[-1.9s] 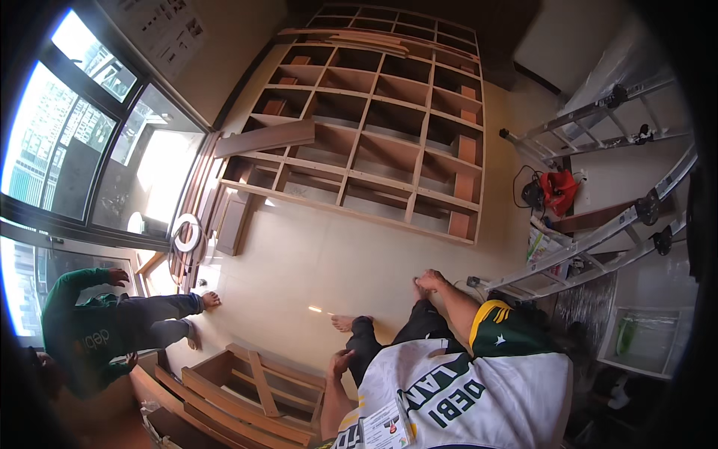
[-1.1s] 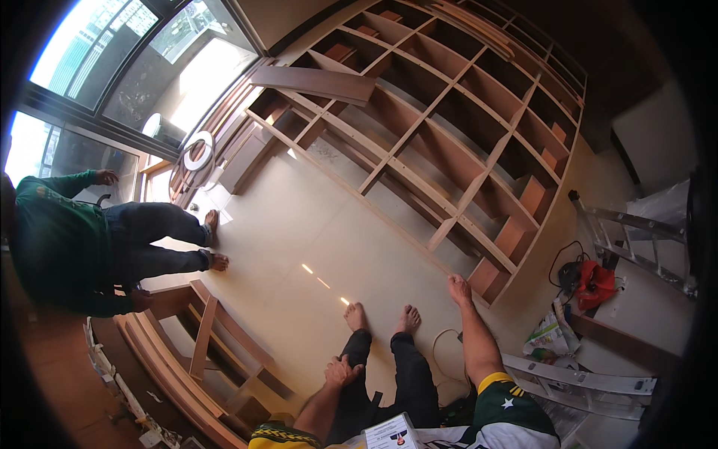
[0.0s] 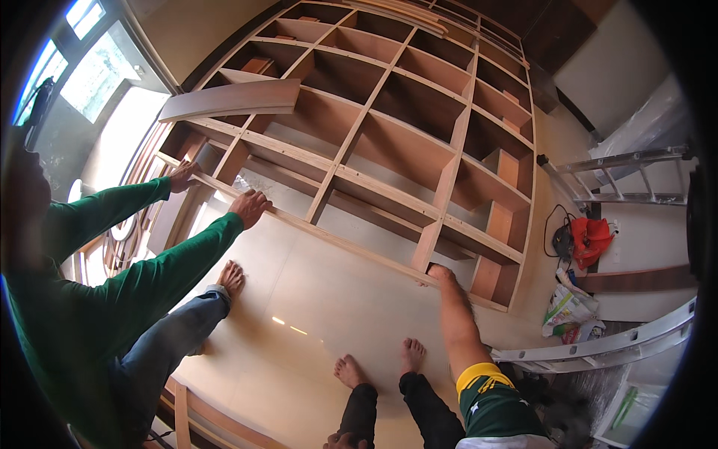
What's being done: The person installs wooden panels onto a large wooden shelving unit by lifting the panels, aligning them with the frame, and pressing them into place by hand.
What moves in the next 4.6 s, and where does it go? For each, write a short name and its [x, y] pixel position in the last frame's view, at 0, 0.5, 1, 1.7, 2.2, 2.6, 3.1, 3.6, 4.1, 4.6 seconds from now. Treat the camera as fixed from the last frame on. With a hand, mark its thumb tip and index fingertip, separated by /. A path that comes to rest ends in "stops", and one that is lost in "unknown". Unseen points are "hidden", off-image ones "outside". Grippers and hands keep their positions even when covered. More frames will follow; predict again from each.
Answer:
large wooden grid shelving frame: [387, 88] [383, 103] [405, 87] [414, 86] [421, 76] [427, 61] [380, 66] [383, 78] [423, 54] [391, 61]
left hand: [368, 441]/[354, 433] [363, 439]/[349, 430] [370, 432]/[357, 422] [378, 430]/[365, 419] [378, 415]/[366, 409] [401, 398]/[385, 392] [384, 412]/[366, 408] [370, 424]/[357, 418] [424, 397]/[405, 394] [398, 427]/[376, 423]
right hand: [419, 285]/[423, 284] [421, 284]/[424, 282] [416, 290]/[420, 288] [411, 295]/[414, 287] [403, 296]/[404, 291] [400, 299]/[401, 295] [407, 294]/[409, 291] [414, 294]/[417, 290] [401, 303]/[402, 298] [400, 299]/[403, 297]

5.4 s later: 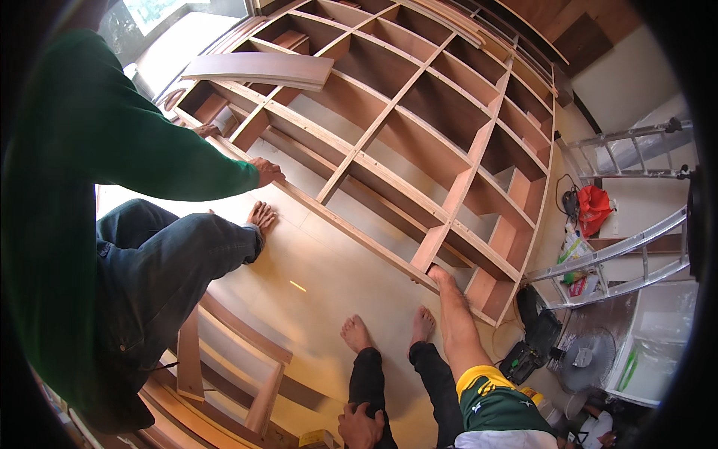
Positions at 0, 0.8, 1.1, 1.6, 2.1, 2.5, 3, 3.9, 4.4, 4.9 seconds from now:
large wooden grid shelving frame: [417, 79] hidden hidden [399, 85] [410, 86] [407, 87] [403, 92] [403, 89] [421, 76] [419, 66]
left hand: [381, 413]/[367, 405] [380, 415]/[367, 407] [380, 413]/[366, 406] [384, 414]/[370, 407] [385, 412]/[371, 405] [383, 413]/[369, 406] [377, 416]/[365, 408] [373, 415]/[361, 406] [371, 407]/[357, 399] [387, 377]/[368, 370]

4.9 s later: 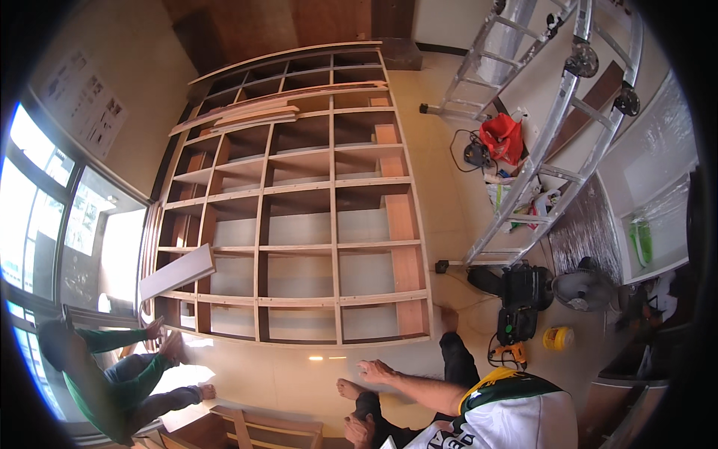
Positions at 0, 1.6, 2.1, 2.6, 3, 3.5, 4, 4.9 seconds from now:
large wooden panel with orange and dark brown faces: [331, 47] [331, 47] [331, 47] [331, 47] [331, 47] [336, 47] [328, 29] [339, 10]
left hand: [368, 413]/[354, 414] [410, 131]/[405, 136] [478, 63]/[477, 68] [429, 55]/[424, 61] [386, 52]/[387, 53] [367, 62]/[368, 70] [366, 41]/[370, 47] outside
right hand: [360, 371]/[358, 360] [525, 102]/[525, 113] [496, 58]/[496, 67] [458, 23]/[458, 31] [429, 14]/[428, 21] [398, 15]/[399, 20] [391, 14]/[390, 18] outside

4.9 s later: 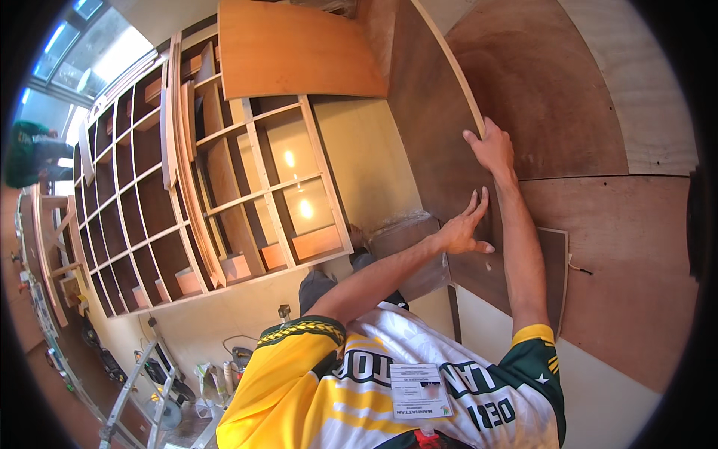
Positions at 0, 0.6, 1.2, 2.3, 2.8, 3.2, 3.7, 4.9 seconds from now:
large wooden panel with orange and dark brown faces: [438, 146] [459, 152] [462, 158] [458, 131] [457, 154] [447, 135] [462, 94] [462, 117]
left hand: [490, 252]/[480, 190] [404, 232]/[387, 206] [326, 266]/[312, 263] [404, 246]/[391, 223] [353, 252]/[340, 241] [396, 206]/[387, 192] [512, 89]/[525, 73] [523, 87]/[509, 78]
right hand: [466, 132]/[479, 127] [506, 103]/[518, 108] [495, 97]/[507, 100] [486, 98]/[495, 107] [479, 100]/[493, 112] [487, 102]/[498, 114] [496, 110]/[499, 113] [565, 281]/[568, 299]

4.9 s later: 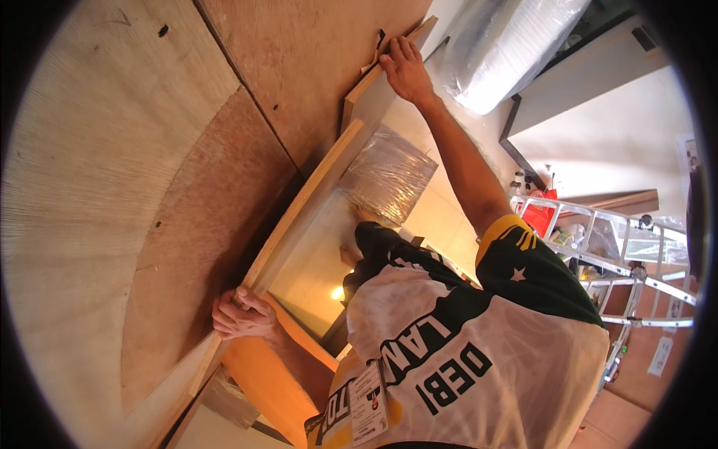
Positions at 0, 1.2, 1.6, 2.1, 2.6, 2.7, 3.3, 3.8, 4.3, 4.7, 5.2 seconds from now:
large wooden panel with orange and dark brown faces: [275, 264] [274, 242] [281, 236] [278, 237] [275, 249] [271, 255] [279, 242] [257, 265] [267, 263] [288, 233] [312, 209]
small dark brown wooden panel: [379, 84] [380, 81] [382, 84] [370, 95] [364, 106] [366, 105] [369, 109] [366, 127] [411, 120] [433, 96] [436, 62]
left hand: [240, 288]/[233, 294] [208, 290]/[217, 299] [206, 296]/[218, 300] [203, 306]/[209, 309] [205, 313]/[204, 318] [199, 318]/[203, 321] [197, 317]/[196, 322] [199, 326]/[195, 331] [207, 340]/[195, 348] [237, 257]/[239, 294] [274, 215]/[272, 267]
right hand: [382, 58]/[394, 38] [378, 87]/[399, 45] [379, 87]/[405, 48] [405, 62]/[405, 38] [410, 58]/[411, 42] [410, 58]/[412, 42] [413, 59]/[413, 42] [410, 79]/[400, 66] [447, 70]/[436, 65] [469, 51]/[460, 45] [471, 21]/[466, 15]

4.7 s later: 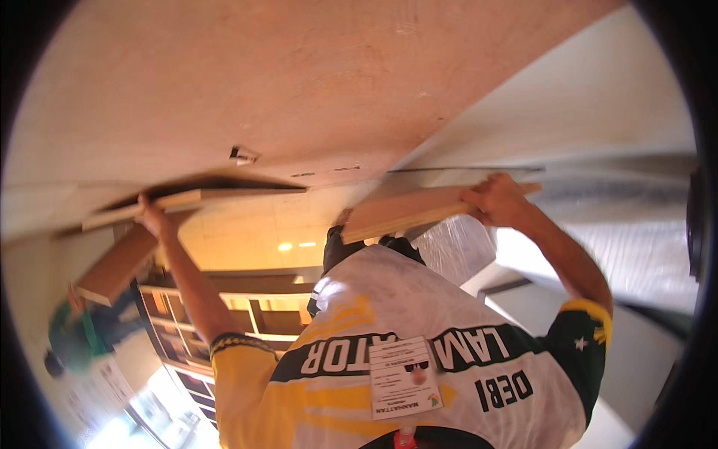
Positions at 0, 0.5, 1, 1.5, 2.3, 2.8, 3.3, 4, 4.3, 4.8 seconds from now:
large wooden panel with orange and dark brown faces: [191, 202] [198, 204] [182, 213] [190, 210] [192, 215] [192, 206] [303, 199] [362, 177] [356, 176] [359, 172]
small dark brown wooden panel: [421, 208] [479, 186] [477, 165] [476, 186] stops
left hand: [139, 196]/[137, 211] [157, 198]/[151, 219] [162, 210]/[162, 216] [160, 219]/[135, 226] [121, 240]/[110, 227] [129, 237]/[117, 233] [204, 224]/[184, 212] [302, 195]/[272, 185] [294, 195]/[267, 182] [288, 192]/[265, 168]
right hand: [471, 212]/[465, 197] [534, 183]/[536, 172] [540, 143]/[543, 129] [324, 219]/[318, 192] [223, 224]/[228, 208] [223, 214]/[242, 199] [427, 194]/[429, 181] [512, 157]/[505, 151] [503, 143]/[494, 138] [491, 135]/[500, 128]

